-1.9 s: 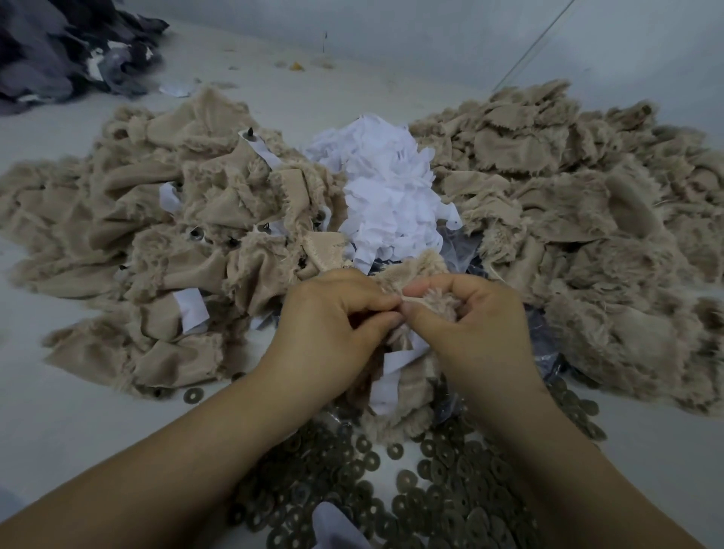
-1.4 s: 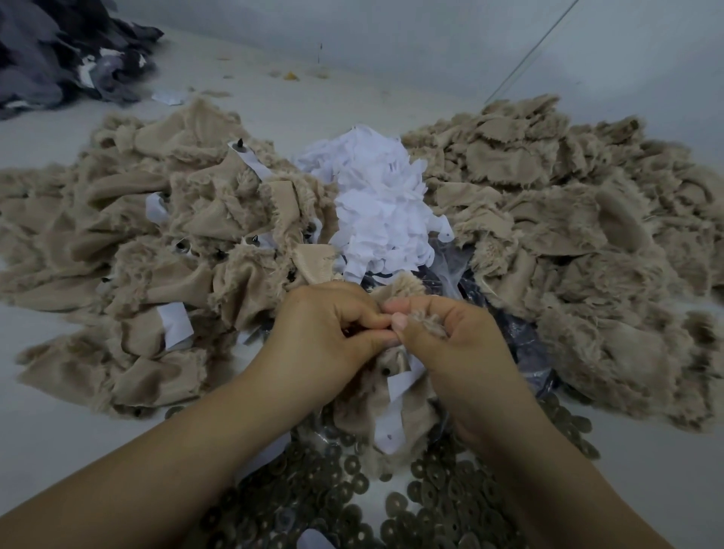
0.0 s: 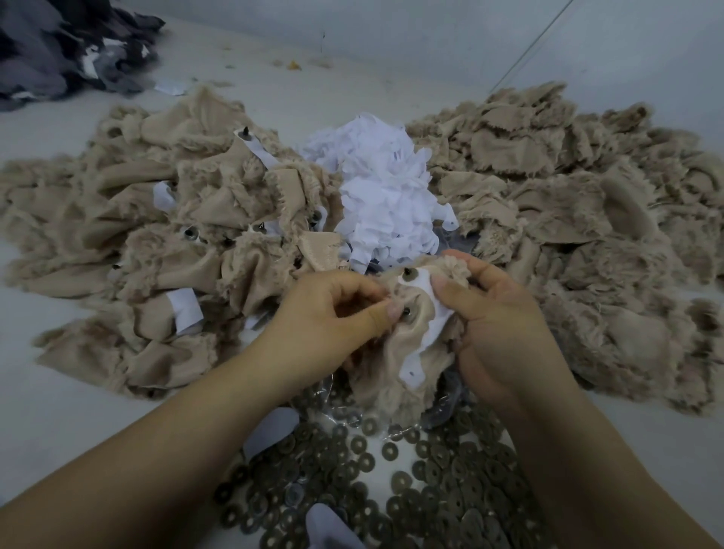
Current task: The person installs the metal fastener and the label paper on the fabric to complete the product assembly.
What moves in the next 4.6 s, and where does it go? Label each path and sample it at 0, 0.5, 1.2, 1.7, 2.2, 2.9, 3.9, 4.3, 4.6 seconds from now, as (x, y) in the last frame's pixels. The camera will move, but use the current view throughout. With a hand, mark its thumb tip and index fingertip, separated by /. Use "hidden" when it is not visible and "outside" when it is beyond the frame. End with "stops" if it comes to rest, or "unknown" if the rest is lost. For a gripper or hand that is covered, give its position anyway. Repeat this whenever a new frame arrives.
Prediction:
beige plush fabric piece: (402, 345) (400, 323) (398, 336) (407, 335) (400, 345) (374, 345) (382, 358) stops
white label paper strip: (432, 323) (410, 289) (411, 286) (415, 284) (408, 285) (387, 278) (390, 291) (403, 292) (393, 297)
left hand: (401, 308)/(394, 309) (386, 282)/(384, 285) (374, 289)/(386, 286) (374, 292)/(381, 286) (386, 291)/(391, 281) (356, 295)/(374, 276) (361, 308)/(370, 289) (371, 315)/(360, 311) (362, 302)/(355, 319)
right hand: (431, 279)/(438, 257) (423, 269)/(417, 266) (404, 308)/(411, 274) (423, 285)/(414, 268) (411, 282)/(367, 291) (394, 290)/(348, 287) (382, 296)/(356, 291) (388, 296)/(362, 292) (382, 296)/(357, 293)

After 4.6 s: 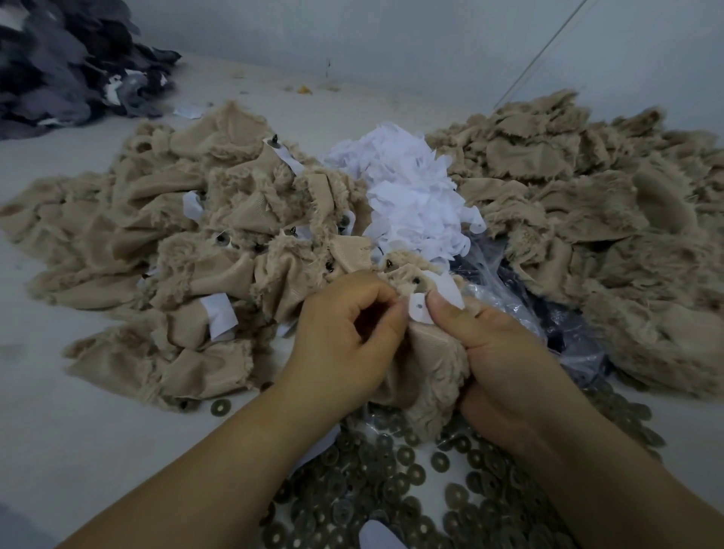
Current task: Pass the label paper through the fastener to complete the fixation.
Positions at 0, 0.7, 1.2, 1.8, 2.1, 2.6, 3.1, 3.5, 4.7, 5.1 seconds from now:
beige plush fabric piece: (428, 353) (421, 358) (417, 357) (427, 354) (424, 353) (427, 369) (420, 359) (419, 359) (412, 336) (402, 322)
white label paper strip: (437, 294) (441, 300) (439, 303) (454, 299) (457, 302) (455, 304) (435, 305) (428, 305) (414, 290) (400, 274)
left hand: (405, 300)/(397, 318) (391, 285)/(392, 325) (396, 278)/(391, 320) (410, 303)/(400, 326) (400, 293)/(394, 323) (437, 322)/(412, 336) (410, 305)/(399, 324) (414, 310)/(401, 308) (399, 291)/(386, 294) (375, 279)/(373, 284)
right hand: (425, 294)/(395, 294) (425, 298)/(388, 294) (418, 299)/(376, 308) (411, 306)/(374, 305) (411, 316)/(371, 315) (410, 316)/(378, 320) (423, 309)/(398, 318) (428, 309)/(407, 316) unknown

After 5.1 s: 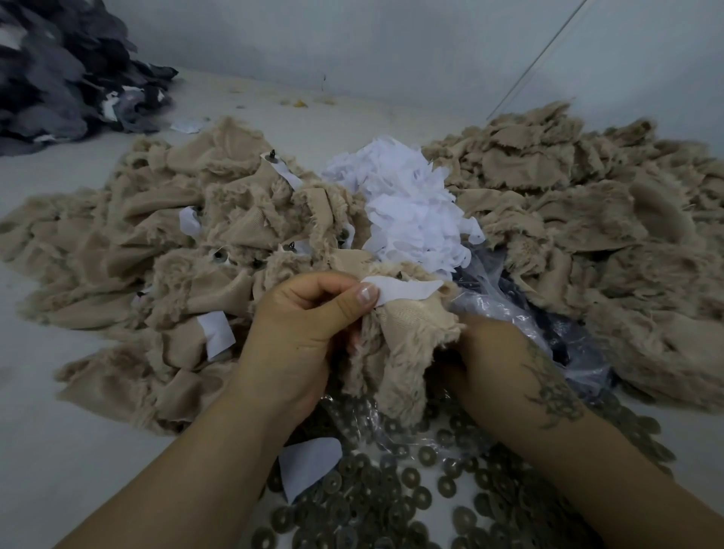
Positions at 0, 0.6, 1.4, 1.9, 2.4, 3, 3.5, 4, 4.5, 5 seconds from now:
beige plush fabric piece: (405, 340) (404, 345) (425, 355) (423, 352) (431, 365) (431, 367) (427, 365) (422, 373) (422, 378) (427, 369)
white label paper strip: (402, 290) (404, 292) (421, 302) (412, 300) (431, 313) (427, 307) (417, 303) (423, 305) (425, 289) (418, 282)
left hand: (376, 295)/(374, 300) (377, 297)/(376, 302) (403, 315)/(397, 318) (404, 309)/(394, 316) (414, 326)/(407, 331) (420, 329)/(409, 340) (407, 320)/(402, 339) (391, 302)/(396, 330) (405, 317)/(423, 299) (398, 315)/(390, 314)
right hand: (424, 359)/(409, 343) (445, 348)/(446, 351) (429, 339)/(438, 331) (431, 318)/(421, 311) (416, 332)/(411, 316) (410, 339)/(411, 324) (434, 318)/(444, 363) (408, 331)/(415, 307) (412, 330)/(411, 325) (422, 321)/(412, 309)

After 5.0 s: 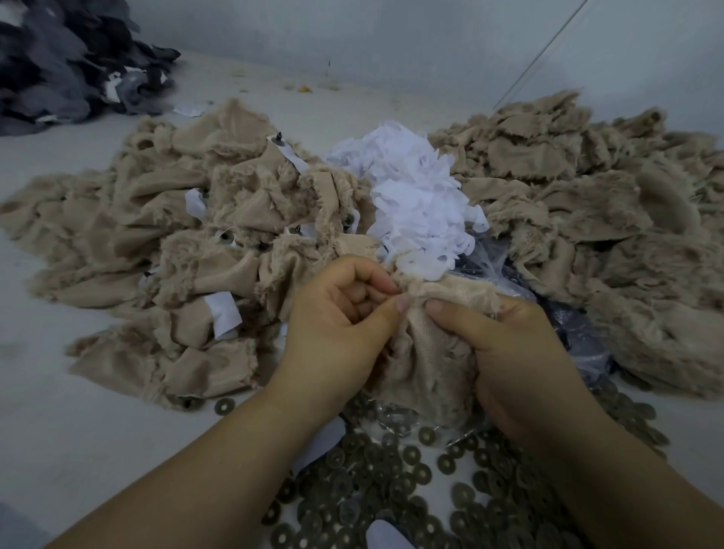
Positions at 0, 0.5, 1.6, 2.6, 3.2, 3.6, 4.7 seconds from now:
beige plush fabric piece: (430, 351) (428, 354) (429, 360) (436, 365) (442, 366) (433, 362) (425, 342)
white label paper strip: (423, 266) (421, 270) (420, 273) (432, 297) (429, 280) (441, 290) (440, 291)
left hand: (403, 298)/(395, 296) (409, 297)/(410, 305) (405, 300)/(405, 315) (415, 316)/(421, 303) (411, 315)/(423, 307) (415, 321)/(416, 308) (442, 463)/(447, 434)
right hand: (426, 305)/(417, 293) (419, 312)/(417, 303) (417, 317)/(416, 295) (418, 325)/(415, 311) (423, 301)/(408, 301) (423, 312)/(419, 302) (426, 309)/(434, 288)

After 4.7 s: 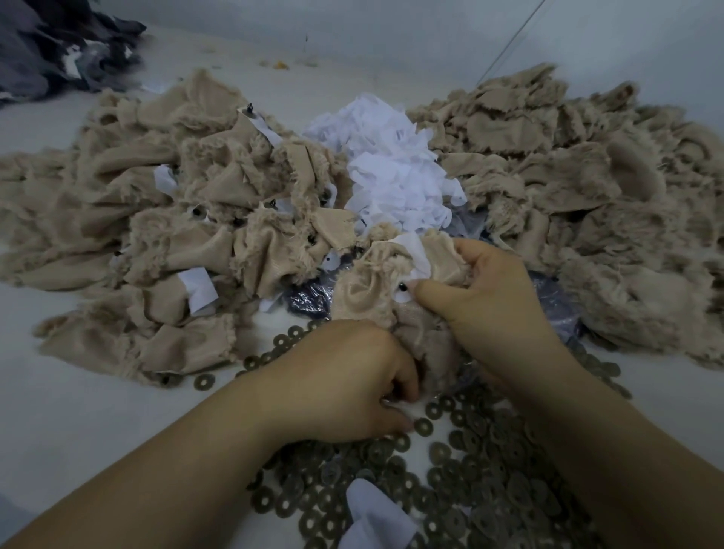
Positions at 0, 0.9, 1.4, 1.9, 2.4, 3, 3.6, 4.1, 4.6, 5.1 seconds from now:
beige plush fabric piece: (402, 311) (418, 332) (416, 335) (416, 336) (406, 340) (407, 331) (406, 330) (413, 328) (417, 324) (383, 259)
white label paper strip: (415, 260) (408, 261) (402, 263) (406, 261) (386, 262) (391, 251) (402, 255) (386, 251) (390, 250) (389, 210)
left hand: (420, 424)/(425, 398) (397, 297)/(402, 289) (392, 297)/(402, 287) (400, 292)/(406, 278) (399, 305)/(399, 304) (393, 290)/(402, 279) (392, 288)/(388, 283) (396, 288)/(389, 304) (404, 285)/(393, 271) (344, 199)/(358, 207)
right hand: (403, 279)/(409, 257) (398, 291)/(403, 260) (399, 299)/(398, 267) (395, 297)/(398, 269) (391, 294)/(389, 295) (402, 282)/(391, 273) (388, 283)/(363, 285) (397, 287)/(368, 279) (401, 272)/(371, 278) (420, 251)/(394, 251)

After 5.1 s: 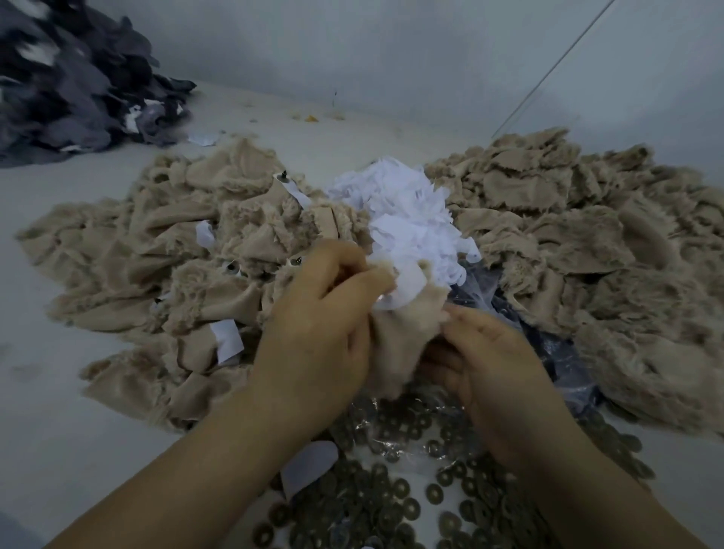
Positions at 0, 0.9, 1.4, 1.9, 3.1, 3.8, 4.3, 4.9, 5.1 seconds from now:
beige plush fabric piece: (398, 326) (303, 263) stops
white label paper strip: (405, 283) (331, 228) stops
beige plush fabric piece: hidden hidden hidden hidden (404, 326) (407, 363) (421, 352) (412, 352) (444, 364)
left hand: (365, 273)/(377, 276) (371, 303)/(369, 307) (426, 348)/(426, 354) (439, 358)/(443, 353) (389, 281)/(425, 280) (399, 305)/(426, 307) (398, 300)/(396, 295) (373, 309)/(379, 293) (392, 324)/(447, 286)
right hand: (434, 314)/(410, 312) (437, 329)/(430, 326) unknown

